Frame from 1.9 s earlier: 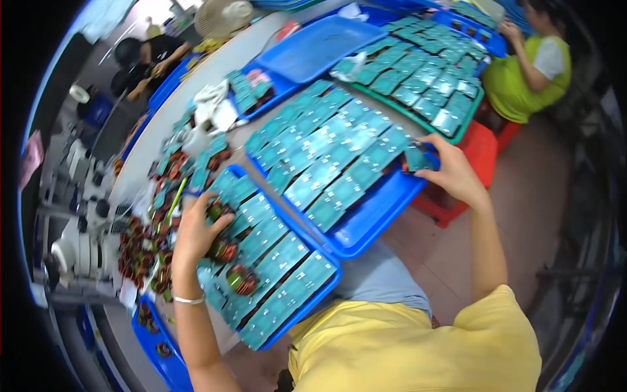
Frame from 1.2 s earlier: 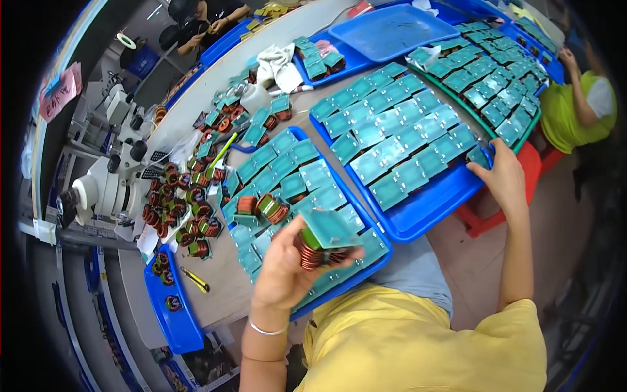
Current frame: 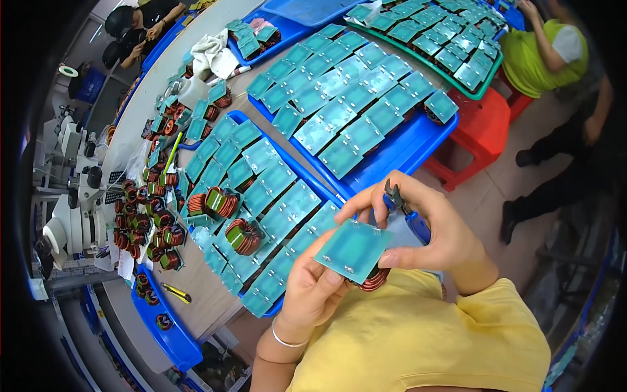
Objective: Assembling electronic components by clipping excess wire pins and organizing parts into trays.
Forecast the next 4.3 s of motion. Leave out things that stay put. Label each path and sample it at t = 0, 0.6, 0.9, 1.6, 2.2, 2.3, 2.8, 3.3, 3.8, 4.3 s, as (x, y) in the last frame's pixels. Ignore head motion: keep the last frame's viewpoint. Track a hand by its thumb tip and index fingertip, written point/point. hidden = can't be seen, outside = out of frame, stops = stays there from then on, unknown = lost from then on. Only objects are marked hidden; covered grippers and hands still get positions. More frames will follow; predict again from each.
blue-handled wire cutters: (406, 211) (410, 220) (443, 210) (392, 259) (402, 262) (403, 259) (413, 260) (405, 266) (403, 266) (419, 234)
teal board with copper coil: (355, 253) (354, 239) (343, 237) (329, 249) (348, 254) (352, 250) (372, 246) (371, 251) (370, 251) (376, 255)
left hand: (337, 271)/(347, 226) (369, 283)/(329, 205) (326, 260)/(341, 207) (378, 286)/(321, 219) (385, 279)/(342, 222) (387, 275)/(346, 219) (396, 274)/(361, 226) (395, 281)/(363, 225) (392, 278)/(365, 227) (368, 275)/(371, 237)
right hand: (376, 276)/(385, 214) (364, 267)/(386, 204) (410, 245)/(412, 199) (393, 278)/(397, 233) (399, 279)/(408, 238) (400, 280)/(409, 238) (402, 285)/(410, 246) (397, 286)/(411, 251) (393, 291)/(406, 250) (408, 263)/(420, 221)

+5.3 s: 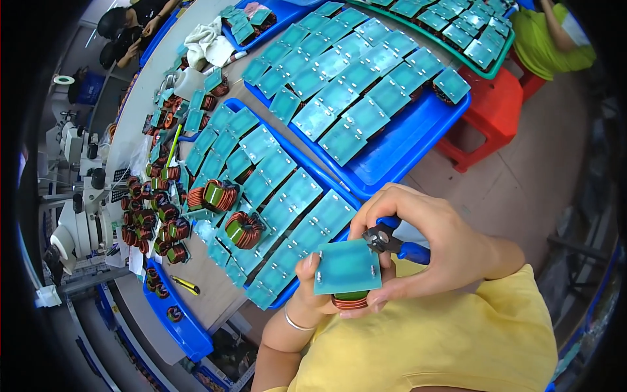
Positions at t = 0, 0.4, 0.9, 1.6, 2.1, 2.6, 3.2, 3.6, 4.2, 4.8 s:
blue-handled wire cutters: (394, 243) (394, 244) (403, 222) (437, 114) (487, 123) (355, 173) (422, 218) (441, 222) (398, 264) (411, 268)
teal board with copper coil: (348, 269) (344, 273) (377, 242) (433, 103) stops
teal board with copper coil: hidden hidden hidden hidden (180, 121) (306, 218) (339, 223) (320, 206) (323, 263) (338, 272)
left hand: (273, 242)/(377, 240) (282, 255)/(378, 240) (326, 232)/(384, 218) (197, 114)/(180, 106) (193, 128)/(172, 123) (310, 267)/(275, 176) (339, 272)/(294, 208) (309, 240)/(302, 172) (373, 294)/(307, 216) (388, 288)/(330, 226)
right hand: (371, 300)/(372, 231) (366, 308)/(368, 233) (389, 276)/(380, 219) (455, 123)/(432, 97) (478, 129)/(481, 109) (348, 203)/(315, 183) (352, 264)/(365, 209) (395, 246)/(398, 191) (396, 287)/(404, 228) (408, 287)/(416, 238)

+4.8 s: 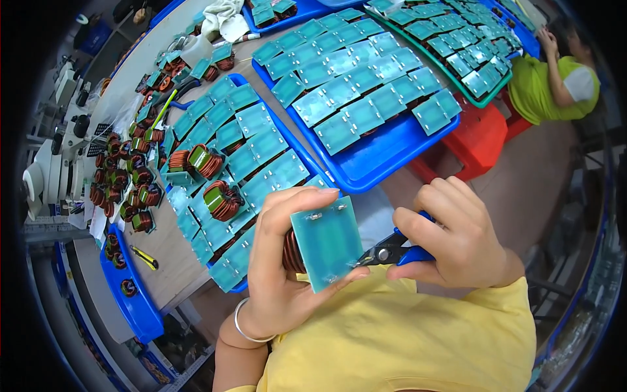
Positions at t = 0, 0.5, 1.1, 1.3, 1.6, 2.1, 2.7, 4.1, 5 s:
blue-handled wire cutters: (394, 253) (400, 242) (409, 215) (405, 217) (405, 218) (402, 219) (395, 217) (447, 158) (408, 184)
teal board with copper coil: (325, 243) (366, 224) (367, 237) (364, 242) (363, 241) (365, 242) (367, 235) (410, 153) (409, 126)
teal board with copper coil: (223, 200) (223, 200) (223, 200) (223, 200) (223, 200) (223, 200) (223, 200) (223, 200) (263, 202)
left hand: (370, 269)/(328, 192) (384, 252)/(369, 195) (387, 275)/(365, 196) (381, 278)/(359, 201) (376, 276)/(359, 203) (377, 274)/(365, 205) (378, 262)/(362, 205) (302, 228)/(290, 174) (240, 229)/(261, 174)
right hand: (388, 273)/(402, 224) (389, 269)/(404, 228) (398, 240)/(420, 201) (395, 241)/(418, 201) (395, 241)/(417, 204) (393, 239)/(414, 203) (384, 243)/(398, 202) (414, 181)/(431, 157) (371, 207)/(385, 174)

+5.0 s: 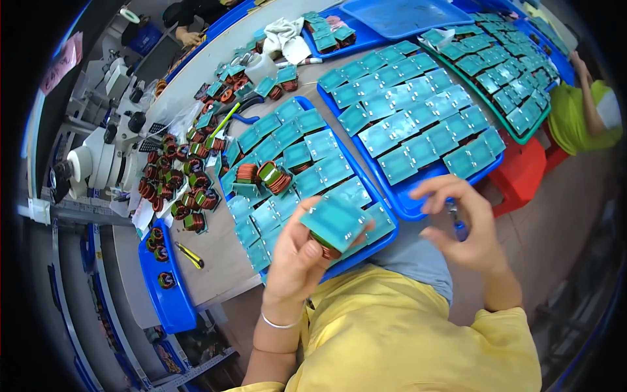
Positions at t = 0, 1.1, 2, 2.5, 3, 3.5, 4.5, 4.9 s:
blue-handled wire cutters: (457, 219) (441, 216) (419, 259) (420, 272) (421, 270) (432, 251) (421, 256) (458, 264)
teal board with copper coil: (334, 224) (389, 247) (362, 244) (371, 256) (382, 254) (396, 267) (398, 273) (403, 270)
left hand: (316, 246)/(330, 198) (354, 234)/(388, 219) (397, 278)/(360, 206) (402, 287)/(373, 220) (408, 280)/(385, 223) (415, 299)/(392, 235) (413, 300)/(403, 242) (402, 327)/(407, 249)
right hand: (423, 236)/(438, 209) (401, 268)/(418, 215) (408, 278)/(429, 238) (416, 287)/(438, 254) (412, 289)/(437, 256) (421, 271)/(442, 233) (416, 273)/(437, 243) (442, 297)/(464, 249)

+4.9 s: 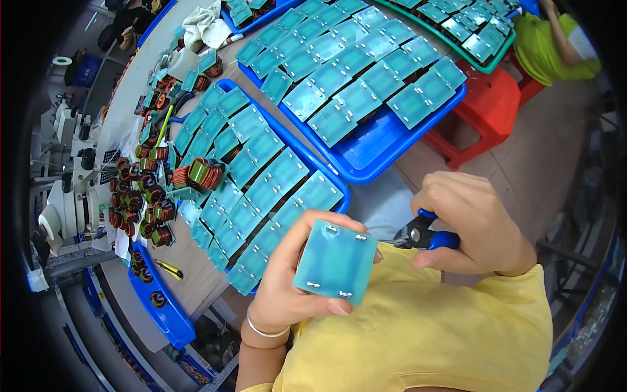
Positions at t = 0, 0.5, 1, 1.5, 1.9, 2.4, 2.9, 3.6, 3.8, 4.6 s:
blue-handled wire cutters: (421, 235) (441, 215) (391, 278) (387, 271) (440, 219) (411, 244) (389, 143) (402, 166) (370, 158) (380, 184)
teal board with copper coil: (335, 262) (345, 282) (346, 257) (345, 251) (339, 230) (355, 247) (380, 128) (387, 125) stops
teal board with copper coil: (207, 173) (207, 173) (207, 173) (207, 173) (207, 173) (207, 173) (208, 177) (276, 220) (294, 228) (300, 228)
left hand: (355, 326)/(351, 226) (366, 331)/(356, 244) (376, 308)/(346, 213) (379, 294)/(346, 212) (367, 261)/(351, 198) (363, 274)/(371, 219) (225, 190)/(204, 159) (240, 258)/(297, 187) (253, 258)/(318, 192) (325, 274)/(288, 191)
right hand: (405, 280)/(428, 213) (424, 255)/(444, 207) (388, 300)/(405, 250) (382, 292)/(411, 247) (422, 249)/(440, 211) (394, 266)/(398, 234) (414, 140)/(396, 127) (353, 207)/(363, 168) (331, 229)/(341, 177) (319, 253)/(323, 176)

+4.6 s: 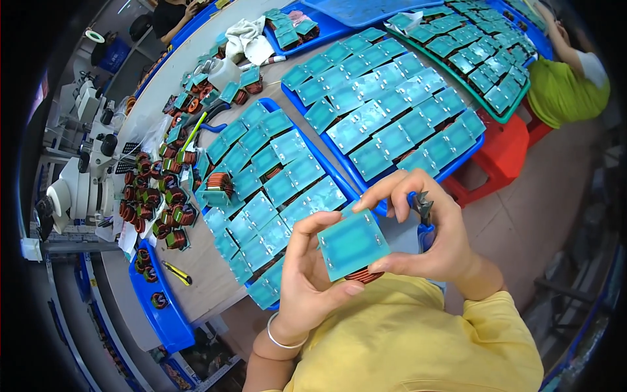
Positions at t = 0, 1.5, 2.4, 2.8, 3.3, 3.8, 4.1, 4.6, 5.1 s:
blue-handled wire cutters: (423, 216) (408, 279) (433, 274) (426, 285) (421, 289) (417, 280) (437, 256) (433, 263) (430, 262)
teal board with copper coil: (353, 247) (353, 270) (389, 264) (401, 269) (400, 272) (400, 267) (410, 278) (413, 283) (414, 281)
left hand: (367, 288)/(334, 214) (391, 295)/(351, 237) (406, 290)/(381, 242) (411, 301)/(395, 246) (412, 301)/(396, 247) (406, 294)/(388, 252) (413, 306)/(401, 259) (415, 315)/(405, 260) (416, 312)/(404, 261)
right hand: (366, 269)/(378, 205) (408, 300)/(420, 251) (422, 298)/(436, 255) (421, 303)/(437, 268) (419, 305)/(434, 270) (410, 302)/(424, 269) (426, 280)/(442, 245) (424, 286)/(445, 249) (422, 283)/(441, 254)

